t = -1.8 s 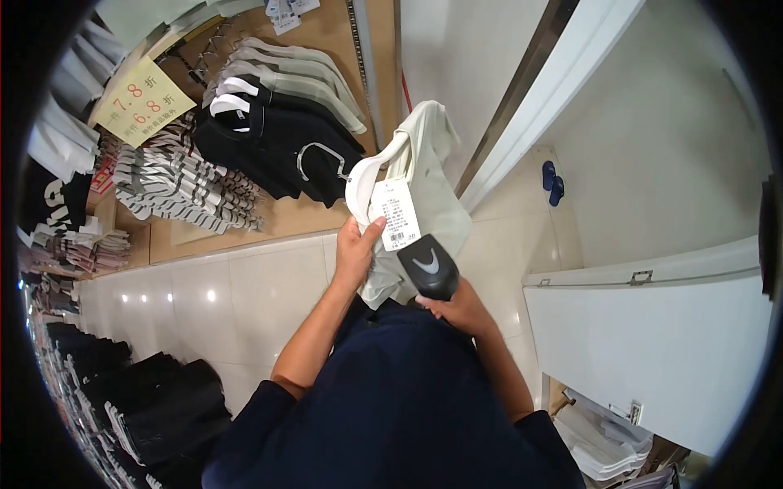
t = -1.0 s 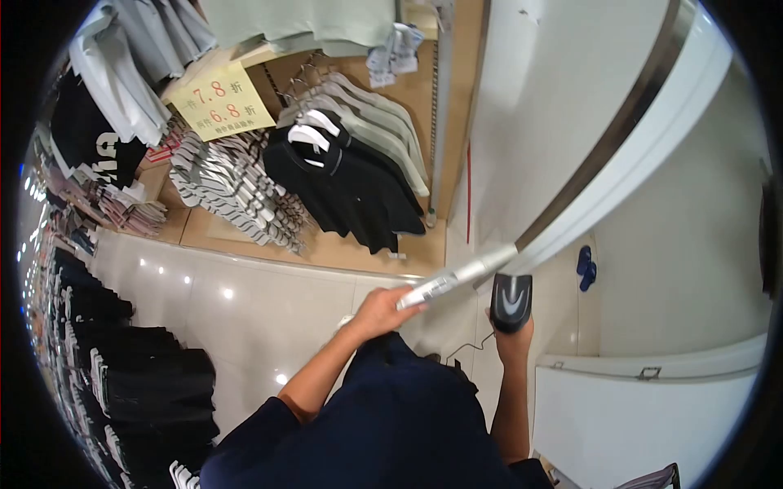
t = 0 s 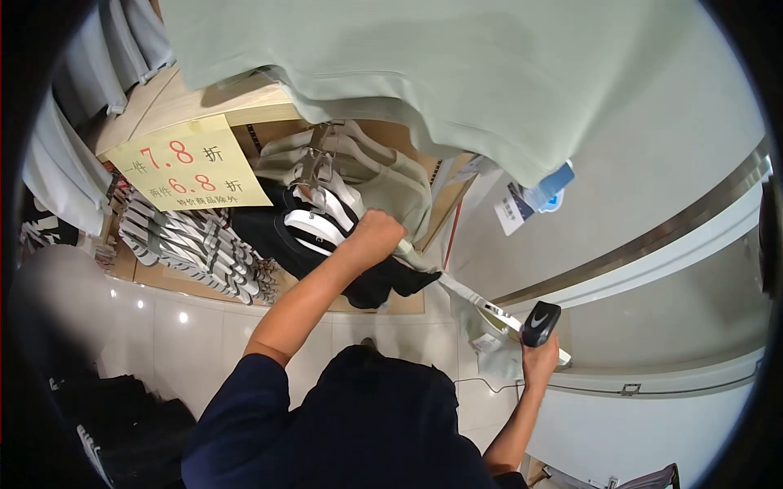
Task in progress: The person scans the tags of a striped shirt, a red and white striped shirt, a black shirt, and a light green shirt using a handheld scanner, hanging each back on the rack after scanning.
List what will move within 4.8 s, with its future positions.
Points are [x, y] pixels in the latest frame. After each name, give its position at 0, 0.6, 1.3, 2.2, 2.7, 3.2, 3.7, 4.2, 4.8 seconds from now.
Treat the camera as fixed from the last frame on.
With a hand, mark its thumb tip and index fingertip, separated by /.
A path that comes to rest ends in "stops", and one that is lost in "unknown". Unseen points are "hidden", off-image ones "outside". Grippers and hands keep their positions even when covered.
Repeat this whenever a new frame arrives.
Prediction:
black handheld barcode scanner: [540, 323] [410, 152] [391, 159] [413, 176] [538, 330] [588, 383] [549, 377] [571, 355] [563, 350]
light green shirt on white hanger: [492, 325] [386, 193] [366, 178] [382, 176] [391, 174] stops
light green shirt on white hanger: [391, 183] hidden hidden [384, 186] [490, 300] [524, 340] [521, 358] [511, 363] [536, 359]
left hand: [388, 238]/[395, 236] [386, 250]/[392, 246] [385, 257]/[389, 248] [376, 263]/[383, 255] [445, 266]/[451, 232] [501, 317]/[484, 313] [503, 361]/[490, 356] [498, 361]/[481, 359] [530, 377]/[524, 371]
right hand: [521, 335]/[542, 329] [392, 177]/[414, 160] [394, 173]/[404, 151] [404, 197]/[412, 174] [540, 338]/[547, 323] [555, 381]/[570, 367] [523, 389]/[531, 379] [547, 374]/[550, 365] [551, 370]/[555, 353]

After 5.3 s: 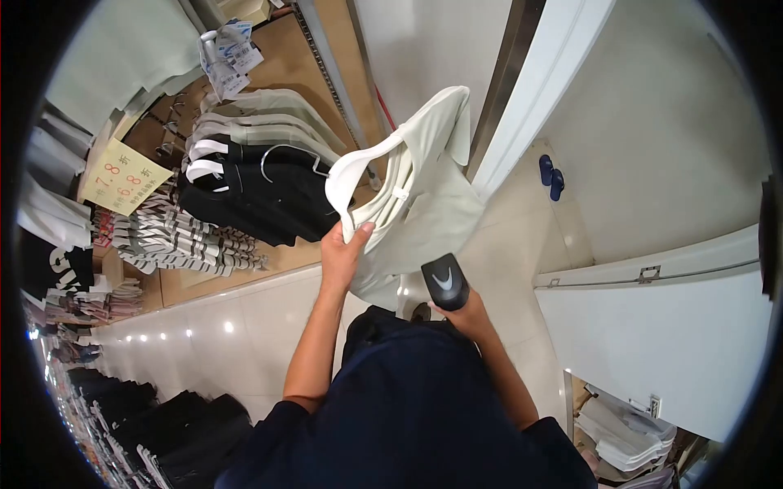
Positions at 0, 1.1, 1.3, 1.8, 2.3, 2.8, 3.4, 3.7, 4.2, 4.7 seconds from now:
black handheld barcode scanner: [445, 281] [412, 278] [420, 268] [447, 239] [460, 202] [369, 132] [228, 94] [256, 79] [243, 100] [246, 83]
light green shirt on white hanger: [410, 202] [368, 199] [372, 206] [394, 275] [410, 230] [385, 182] [267, 121] [282, 127] stops
left hand: [369, 225]/[369, 217] [314, 239]/[313, 226] [313, 238]/[312, 227] [373, 275]/[364, 264] [321, 160]/[318, 143] [256, 153]/[263, 150] [256, 162]/[263, 159] stops
right hand: [430, 306]/[441, 280] [407, 295]/[413, 272] [413, 289]/[419, 270] [427, 267]/[431, 246] [440, 227]/[455, 215] [363, 153]/[377, 140] [222, 102]/[232, 88] [243, 95]/[252, 85] [240, 118]/[246, 113] [242, 99]/[244, 85]

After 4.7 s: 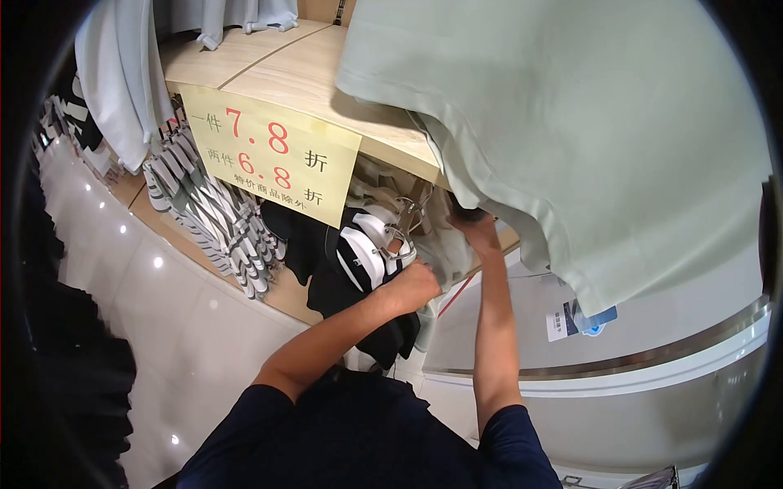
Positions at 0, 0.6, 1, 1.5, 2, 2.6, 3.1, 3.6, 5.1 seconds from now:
black handheld barcode scanner: [466, 209] [479, 407] [479, 465] [535, 487] [505, 486] [531, 484] [520, 455] [480, 460] [500, 465]
light green shirt on white hanger: [447, 244] [466, 382] [469, 435] [486, 464] [510, 466] [500, 471] [515, 446] [524, 443] [453, 469]
left hand: [422, 294]/[426, 295] [449, 334]/[468, 319] [454, 406]/[471, 406] [461, 458]/[458, 450] [474, 474]/[473, 465] [466, 459]/[461, 451] [483, 448]/[482, 436] [486, 446]/[485, 431] [468, 482]/[458, 470]
right hand: [450, 220]/[458, 205] [469, 416]/[482, 403] [480, 477]/[488, 464] [523, 482]/[523, 482] [499, 488]/[517, 477] outside/[521, 483] [506, 461]/[513, 450] [468, 472]/[476, 458] [484, 474]/[499, 459]

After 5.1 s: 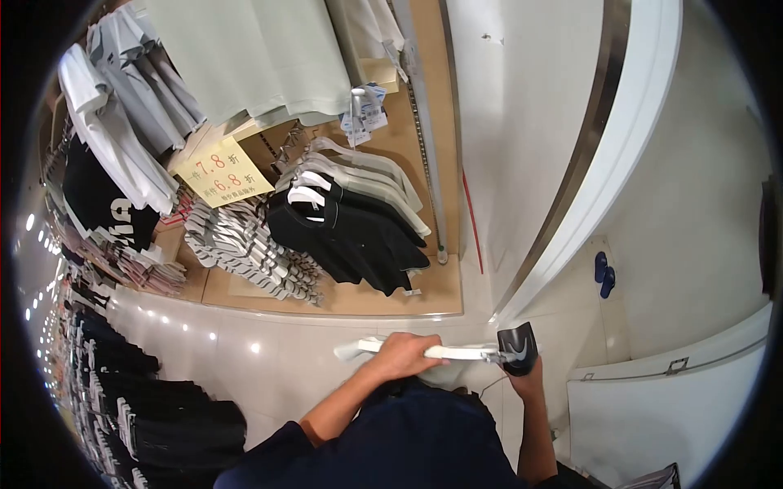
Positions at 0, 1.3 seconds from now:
light green shirt on white hanger: [447, 358] [398, 172]
left hand: [448, 362]/[436, 350] [315, 274]/[318, 268]
right hand: [498, 365]/[511, 340] [417, 131]/[424, 119]

